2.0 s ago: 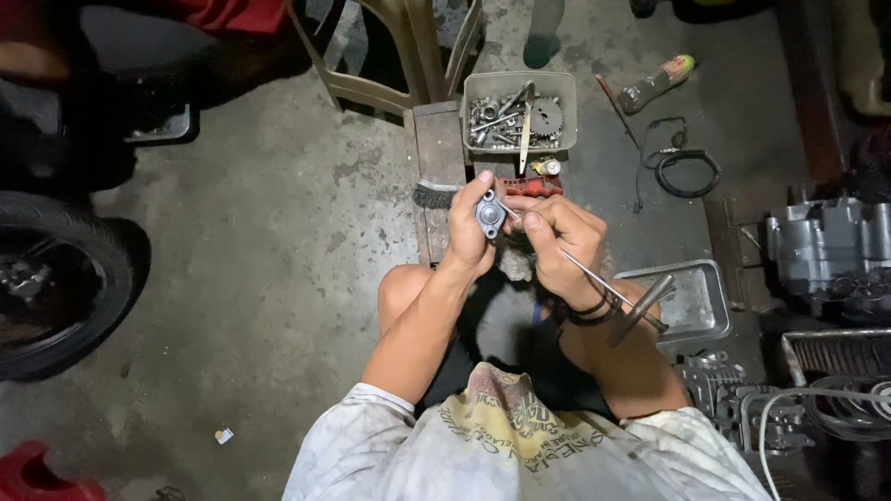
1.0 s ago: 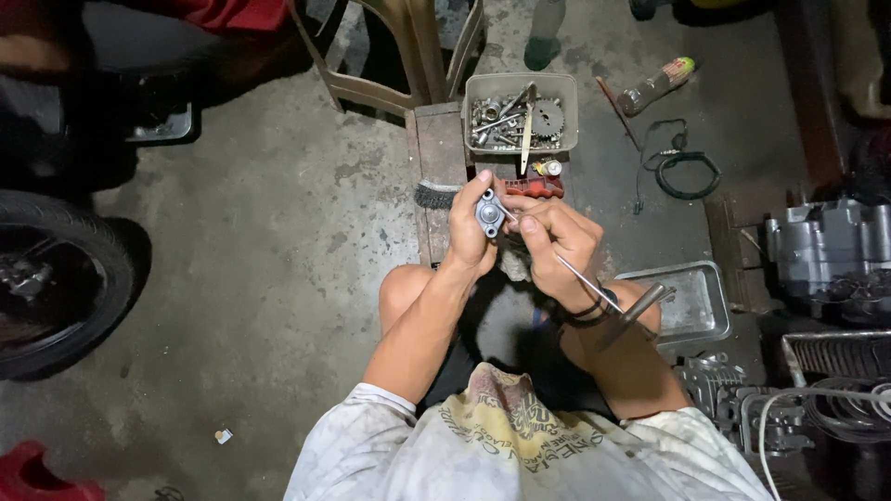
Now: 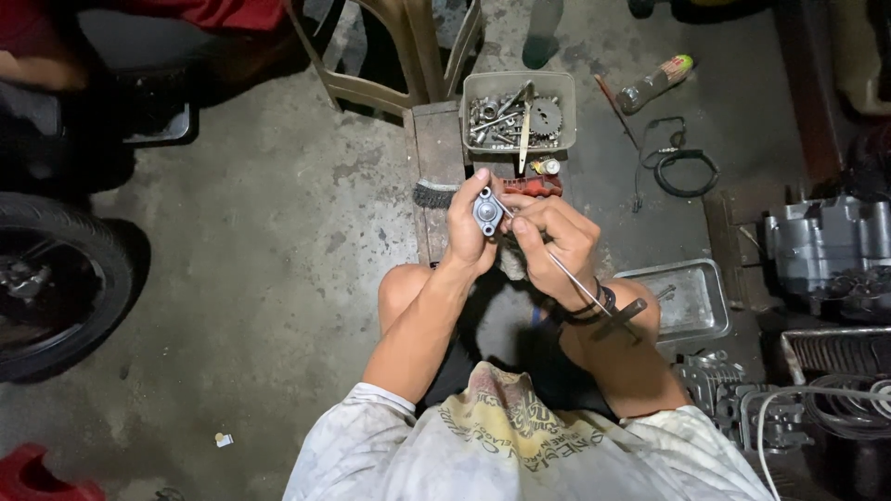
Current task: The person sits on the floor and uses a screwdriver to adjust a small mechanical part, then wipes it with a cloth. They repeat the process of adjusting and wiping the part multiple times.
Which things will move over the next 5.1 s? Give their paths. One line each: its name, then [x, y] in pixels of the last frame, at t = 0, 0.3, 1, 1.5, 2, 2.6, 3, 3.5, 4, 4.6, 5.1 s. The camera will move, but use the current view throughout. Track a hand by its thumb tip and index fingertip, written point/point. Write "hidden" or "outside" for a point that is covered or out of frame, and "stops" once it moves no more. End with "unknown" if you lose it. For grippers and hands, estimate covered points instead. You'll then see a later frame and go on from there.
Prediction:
small silver flanged metal part: [487, 212] [488, 210] [486, 211] [487, 209] [488, 210] [487, 211] [484, 205] [474, 201] [462, 173] [468, 178] [486, 190]
T-handle screwdriver: [571, 276] [571, 273] [570, 276] [570, 276] [571, 275] [570, 275] [602, 243] [559, 122] [554, 121] [547, 135] [547, 135]
left hand: [484, 169]/[500, 198] [485, 164]/[500, 196] [484, 167]/[497, 196] [486, 170]/[499, 197] [484, 170]/[499, 195] [484, 170]/[497, 195] [481, 161]/[498, 199] [462, 165]/[485, 195] [448, 154]/[469, 164] [456, 151]/[475, 166] [480, 159]/[492, 179]
right hand: [510, 210]/[514, 238] [511, 209]/[513, 235] [508, 211]/[512, 236] [511, 209]/[515, 237] [516, 209]/[518, 234] [510, 212]/[511, 238] [569, 186]/[548, 208] [558, 130]/[573, 142] [546, 127]/[563, 126] [529, 204]/[531, 198] [539, 189]/[537, 176]

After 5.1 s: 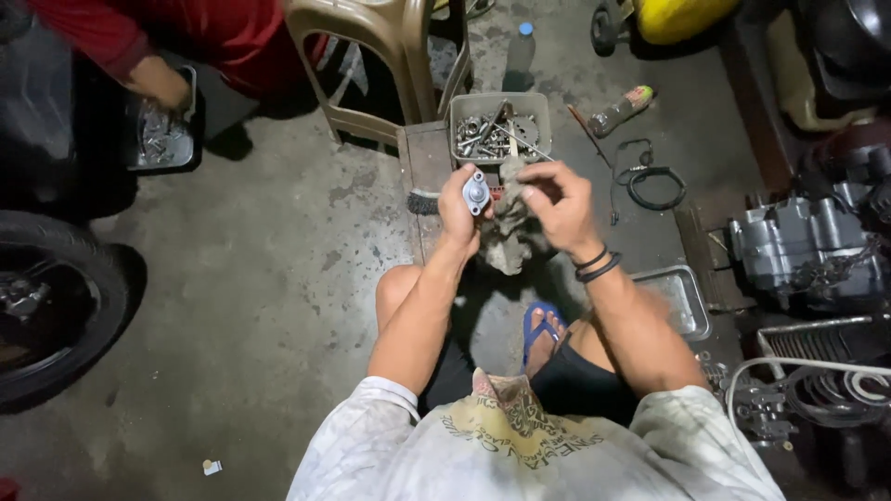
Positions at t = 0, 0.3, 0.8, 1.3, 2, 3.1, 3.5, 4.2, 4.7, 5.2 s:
small silver flanged metal part: [476, 192] [479, 197] [478, 195] [489, 205] [497, 204] stops
dirty grey cloth: [508, 223] [505, 231] [503, 230] [510, 235] [524, 238] [542, 228] [541, 230] [551, 234] [540, 239] [548, 247]
left hand: [470, 164]/[482, 182] [475, 166]/[483, 182] [476, 170]/[485, 190] [493, 181]/[498, 199] [498, 183]/[502, 202] [502, 184]/[505, 203] [505, 188]/[508, 208] [498, 183]/[502, 200] [499, 182]/[503, 198] [499, 181]/[505, 193]
right hand: [524, 185]/[521, 175] [495, 190]/[500, 172] [491, 198]/[485, 184] [500, 212]/[502, 199] [507, 212]/[508, 195] [511, 210]/[514, 194] [511, 218]/[517, 204] stops

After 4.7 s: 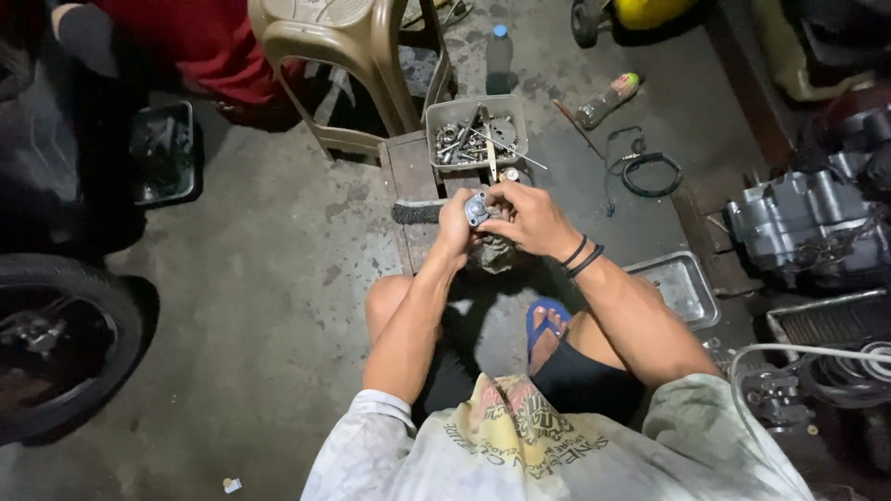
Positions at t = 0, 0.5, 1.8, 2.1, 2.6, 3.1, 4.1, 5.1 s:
small silver flanged metal part: [476, 209] [479, 207] [474, 209] [472, 209] [475, 210] [473, 209] [454, 199] [457, 198]
dirty grey cloth: [493, 245] [498, 245] [494, 247] [494, 247] [496, 247] [494, 245] [479, 240] [479, 232]
left hand: [476, 187]/[483, 202] [477, 186]/[484, 196] [476, 191]/[481, 207] [474, 191]/[478, 207] [475, 192]/[483, 207] [474, 191]/[486, 205] [452, 174]/[462, 198] [454, 172]/[462, 192]
right hand: [479, 221]/[487, 199] [480, 223]/[491, 202] [477, 226]/[484, 203] [475, 225]/[484, 202] [479, 225]/[488, 204] [475, 223]/[485, 203] [456, 211]/[470, 194] [464, 185]/[468, 177]

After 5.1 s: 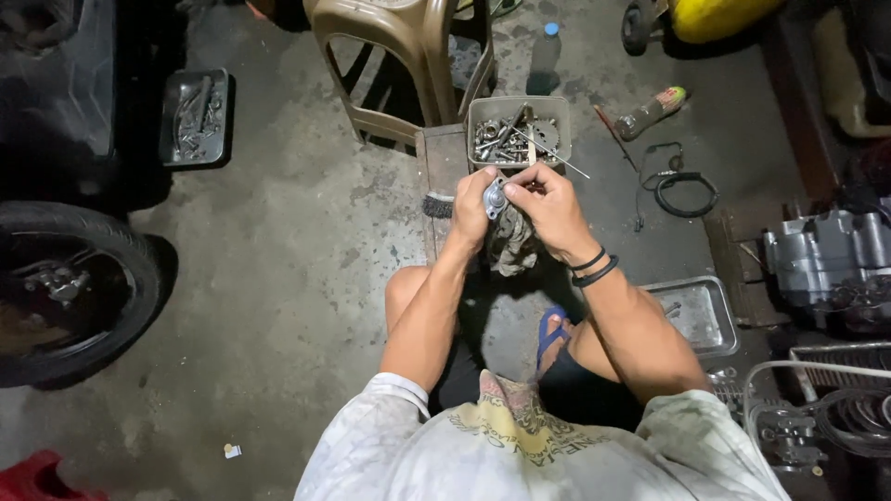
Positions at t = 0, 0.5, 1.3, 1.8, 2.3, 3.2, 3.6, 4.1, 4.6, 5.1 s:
left hand: [495, 171]/[500, 192] [478, 162]/[485, 184] [490, 172]/[496, 192] [493, 173]/[499, 194] [489, 170]/[500, 188] [490, 168]/[499, 188] [498, 171]/[504, 193] stops

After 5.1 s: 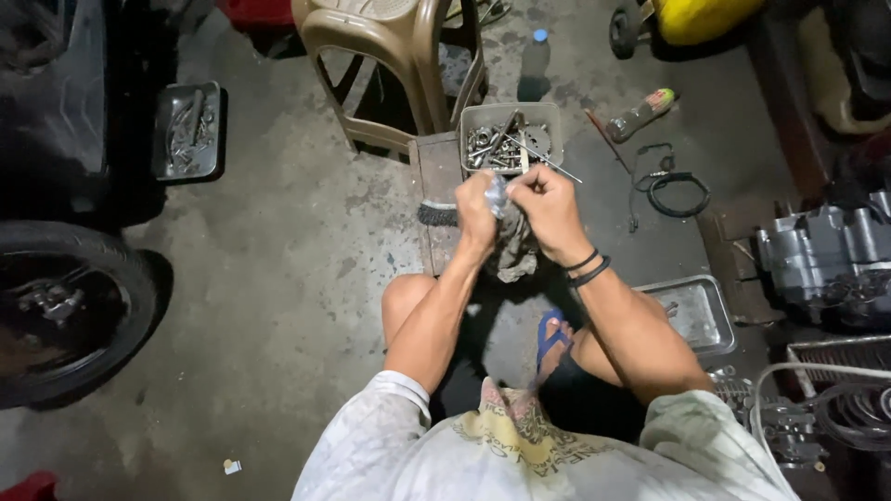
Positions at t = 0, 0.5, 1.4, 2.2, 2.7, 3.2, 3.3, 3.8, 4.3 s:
left hand: [489, 176]/[497, 197] [477, 168]/[487, 188] [484, 162]/[504, 181] [497, 169]/[506, 191] [483, 161]/[503, 183] [486, 161]/[498, 188] stops
right hand: [509, 187]/[510, 184] [504, 197]/[505, 195] [504, 197]/[507, 193] [510, 200]/[509, 203] [514, 192]/[519, 176] [494, 206]/[494, 193] [493, 207]/[496, 195] stops

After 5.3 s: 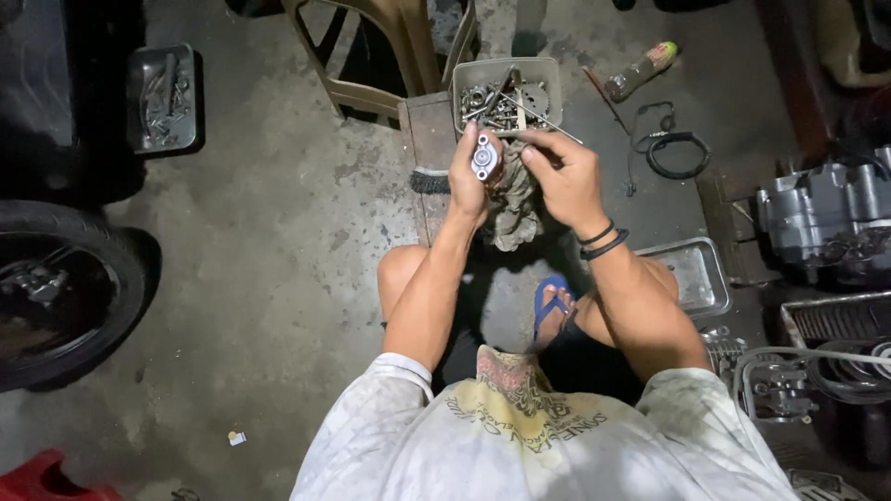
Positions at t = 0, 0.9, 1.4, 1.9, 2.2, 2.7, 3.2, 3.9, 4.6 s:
small silver flanged metal part: [483, 157] [483, 143] [416, 174] [340, 196] [374, 202] [425, 164] [410, 155] [436, 143] [477, 157]
dirty grey cloth: [514, 199] [515, 198] [520, 210] [535, 164] stops
left hand: [470, 119]/[500, 158] [466, 133]/[487, 132] [428, 171]/[412, 142] [359, 209]/[340, 200] [390, 218]/[364, 208] [441, 190]/[415, 175] [428, 173]/[398, 166] [433, 160]/[420, 142] [470, 175]/[462, 158]
right hand: [524, 148]/[520, 135] [536, 162]/[539, 136] [523, 172]/[521, 153] [449, 203]/[441, 193] [432, 200]/[429, 190] [439, 160]/[430, 145] [425, 157]/[416, 154] [454, 154]/[455, 139] [491, 172]/[496, 159]

